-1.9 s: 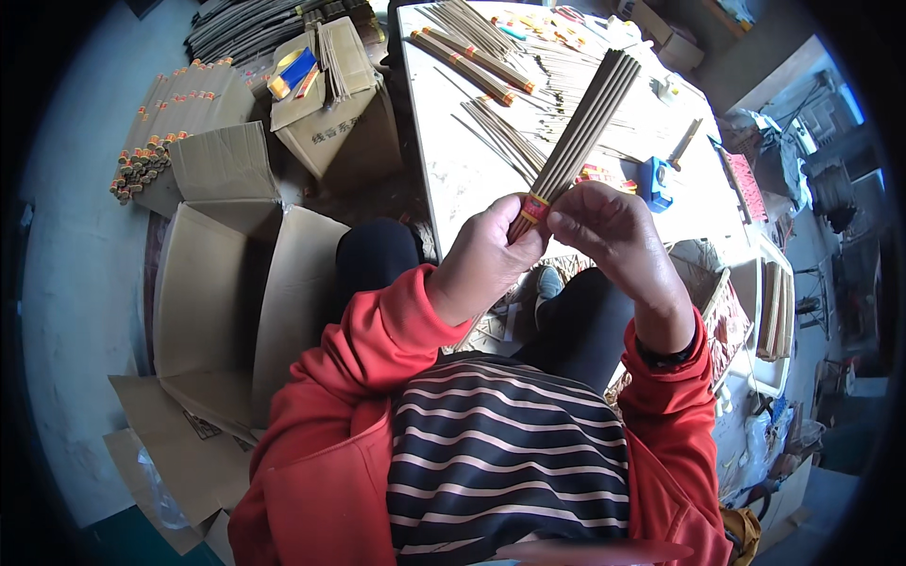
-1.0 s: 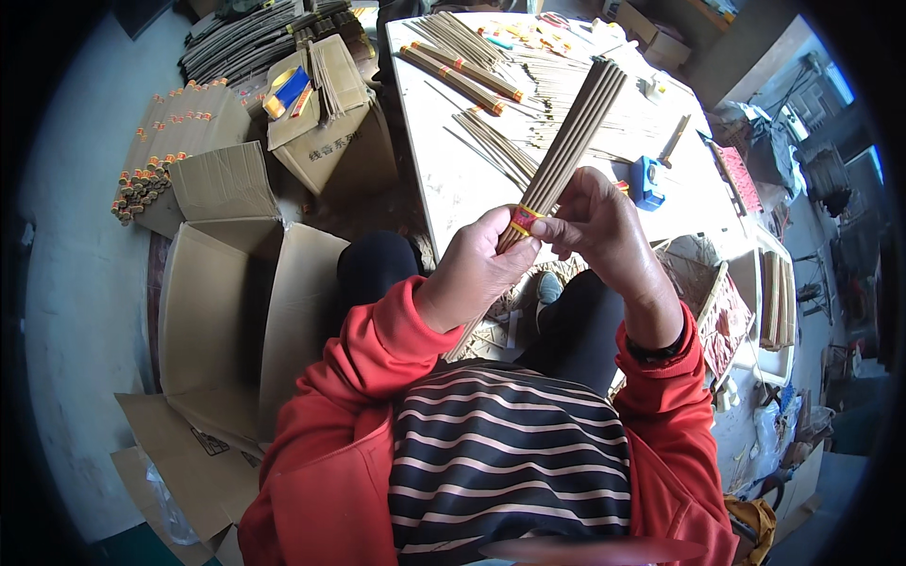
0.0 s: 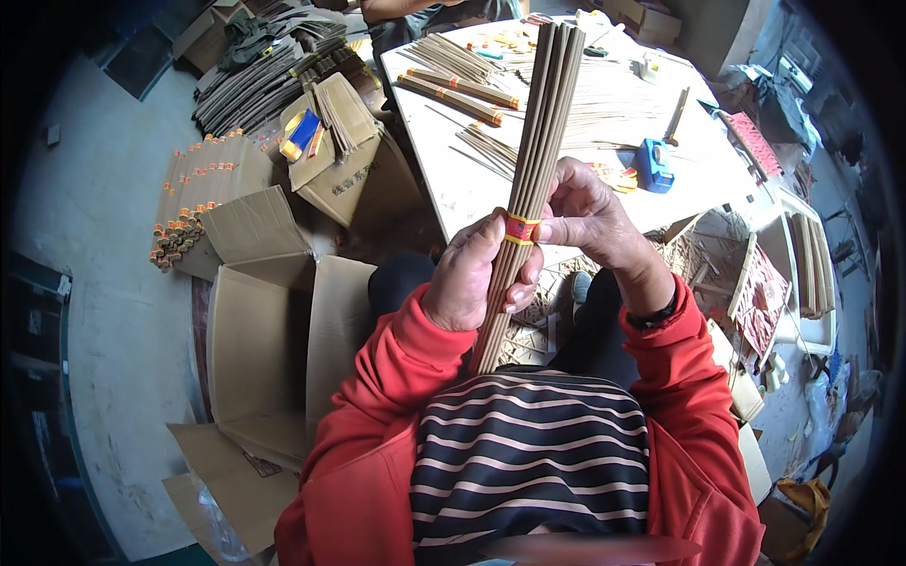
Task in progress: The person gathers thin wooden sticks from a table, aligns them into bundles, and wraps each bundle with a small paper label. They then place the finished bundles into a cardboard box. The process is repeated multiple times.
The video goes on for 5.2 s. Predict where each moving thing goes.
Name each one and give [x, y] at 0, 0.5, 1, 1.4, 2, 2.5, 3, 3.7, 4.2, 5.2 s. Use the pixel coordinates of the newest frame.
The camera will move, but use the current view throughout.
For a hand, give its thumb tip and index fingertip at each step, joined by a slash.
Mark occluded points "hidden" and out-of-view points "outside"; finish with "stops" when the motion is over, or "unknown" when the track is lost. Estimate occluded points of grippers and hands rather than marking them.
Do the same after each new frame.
bundle of thin wooden sticks: [527, 205] [477, 132] [480, 156] [473, 166] [492, 242] [482, 253] [472, 294] [461, 299] [488, 159] [500, 199]
left hand: [488, 210]/[544, 223] [495, 172]/[501, 156] [511, 165]/[499, 162] [504, 140]/[491, 142] [458, 130]/[446, 118] [426, 141]/[425, 148] [323, 177]/[392, 142] [497, 282]/[471, 202] [529, 123]/[498, 60] [563, 185]/[541, 137]
right hand: [536, 232]/[544, 202] [559, 184]/[555, 180] [519, 216]/[525, 185] [475, 222]/[480, 193] [459, 259]/[480, 249] [467, 269]/[489, 253] [445, 293]/[452, 274] [435, 311]/[438, 279] [456, 197]/[457, 170] [453, 256]/[453, 214]

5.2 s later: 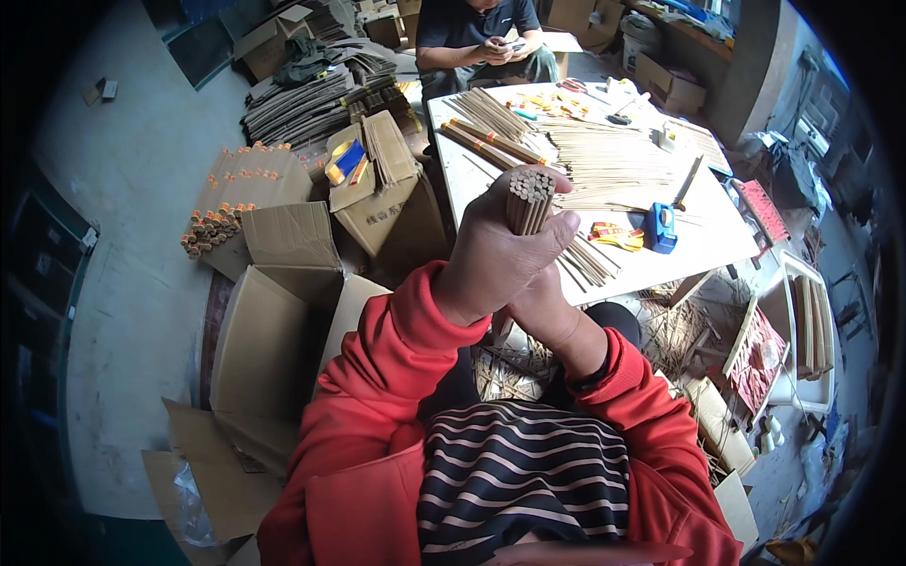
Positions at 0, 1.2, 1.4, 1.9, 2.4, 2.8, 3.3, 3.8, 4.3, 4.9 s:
bundle of thin wooden sticks: [522, 233] [500, 351] [498, 339] [494, 321] [498, 322] [497, 322] [482, 320] [486, 353] stops
red and yellow paper label: hidden hidden hidden [611, 242] [611, 236] [606, 233] [585, 220] [527, 306] stops
left hand: [570, 224]/[558, 187] [522, 309]/[536, 329] [520, 299]/[531, 326] [513, 287]/[525, 316] [518, 288]/[528, 315] [517, 290]/[527, 315] [507, 288]/[517, 309] [515, 310]/[531, 315] [515, 311]/[533, 327] [516, 303]/[529, 335]
right hand: [478, 277]/[483, 244] [525, 292]/[527, 301] [531, 271]/[533, 284] [618, 242]/[614, 236] [610, 223]/[616, 226] [605, 220]/[607, 221] [593, 219]/[590, 223] [533, 307]/[537, 312] [531, 313]/[537, 319] [533, 320]/[543, 318]

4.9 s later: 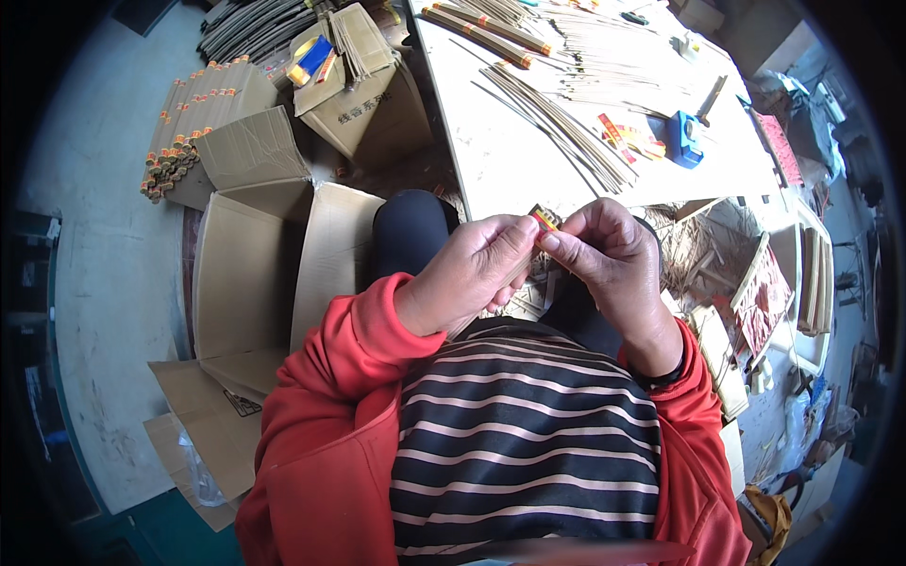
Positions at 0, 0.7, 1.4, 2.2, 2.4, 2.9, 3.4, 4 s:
bundle of thin wooden sticks: [493, 283] [496, 285] [504, 284] [527, 269] [528, 270] [530, 284] [529, 302] [530, 319]
red and yellow paper label: [545, 225] [548, 228] [557, 229] [562, 222] [565, 225] [577, 245] [586, 271] [589, 290]
left hand: [526, 218]/[541, 258] [531, 220]/[538, 264] [537, 220]/[550, 260] [549, 231]/[543, 202] [553, 235]/[532, 173] [567, 244]/[566, 224] [581, 269]/[583, 298] [570, 269]/[581, 301]
right hand: [549, 240]/[560, 237] [555, 237]/[570, 234] [563, 244]/[581, 224] [565, 237]/[557, 248] [574, 239]/[555, 238] [586, 263]/[566, 237] [594, 278]/[578, 254] [602, 284]/[583, 275]

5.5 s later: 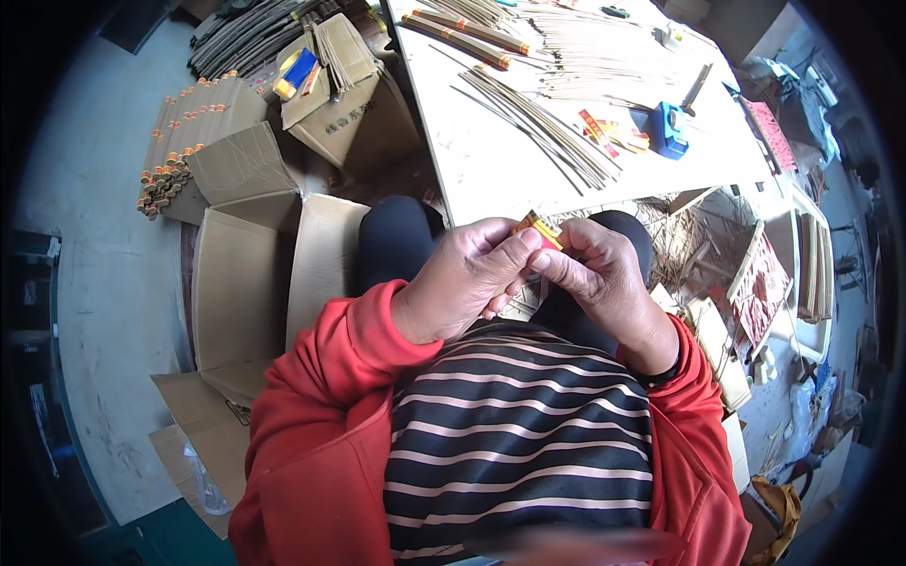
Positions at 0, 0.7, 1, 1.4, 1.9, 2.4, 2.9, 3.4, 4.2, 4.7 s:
bundle of thin wooden sticks: [488, 283] [488, 288] [494, 291] [496, 290] [511, 281] [521, 287] [525, 276] [516, 259] [523, 263] [512, 262]
red and yellow paper label: [541, 236] [534, 232] [537, 245] [539, 240] [548, 251] [552, 265] [548, 260] [540, 246] [547, 249] [548, 240]
left hand: [529, 230]/[541, 251] [518, 222]/[533, 261] [513, 219]/[537, 262] [530, 235]/[543, 248] [541, 249]/[550, 266] [548, 268]/[544, 289] [550, 256]/[543, 279] [542, 237]/[534, 264] stops
right hand: [535, 263]/[549, 265] [539, 245]/[537, 226] [543, 262]/[537, 220] [540, 260]/[539, 228] [549, 267]/[544, 237] [554, 288]/[547, 252] [569, 259]/[552, 219] [675, 137]/[678, 148] [677, 151]/[675, 153] [677, 155]/[679, 158]

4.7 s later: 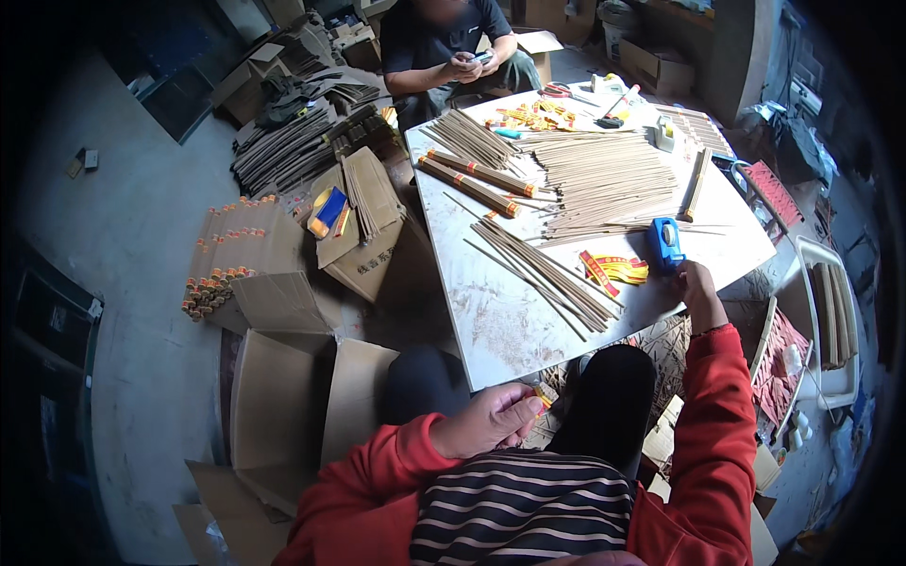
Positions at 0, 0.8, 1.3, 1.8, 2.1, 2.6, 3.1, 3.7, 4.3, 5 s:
bundle of thin wooden sticks: [510, 422] [467, 400] [479, 399] [481, 391] [481, 394] [466, 431] [468, 423] [465, 379] [476, 355] [428, 285]
red and yellow paper label: [541, 400] [492, 369] [499, 370] [502, 368] [502, 372] [504, 377] [498, 379] [485, 349] [490, 327] [416, 222]
left hand: [538, 398]/[535, 419] [505, 384]/[504, 385] [512, 387]/[510, 381] [512, 388]/[511, 381] [514, 392]/[511, 389] [487, 368]/[516, 393] [474, 362]/[502, 405] [467, 325]/[510, 369] [473, 305]/[506, 346] [388, 209]/[438, 225]
right hand: [678, 266]/[680, 268] [508, 392]/[512, 393] [501, 385]/[510, 385] [506, 377]/[523, 380] [507, 378]/[528, 370] [506, 380]/[518, 354] [499, 396]/[501, 354] [497, 357]/[480, 335] [507, 327]/[485, 303] [494, 318]/[469, 295]

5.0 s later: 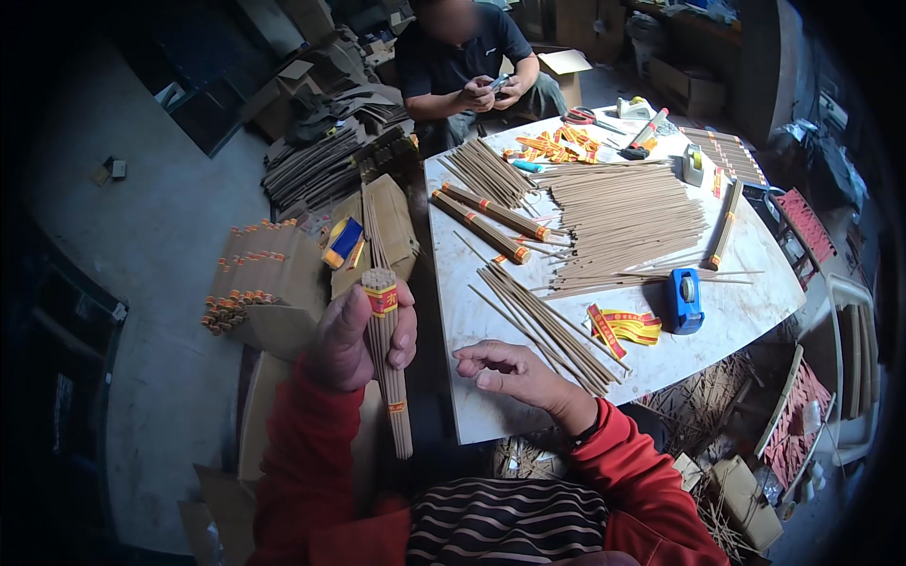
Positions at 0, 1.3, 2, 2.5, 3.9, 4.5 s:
bundle of thin wooden sticks: [389, 365] [435, 356] [421, 326] [431, 333] [485, 384] [507, 390]
red and yellow paper label: [381, 299] [357, 250] [489, 387] [489, 385] hidden hidden
left hand: [349, 287]/[407, 298] [441, 366]/[469, 347] [441, 303]/[426, 304] [441, 295]/[424, 298] [463, 290]/[461, 289] [441, 274]/[468, 260]
right hand: [478, 383]/[458, 355] [455, 406]/[459, 411] [537, 316]/[514, 332] [534, 318]/[515, 330] [464, 407]/[477, 404] [482, 398]/[484, 387]

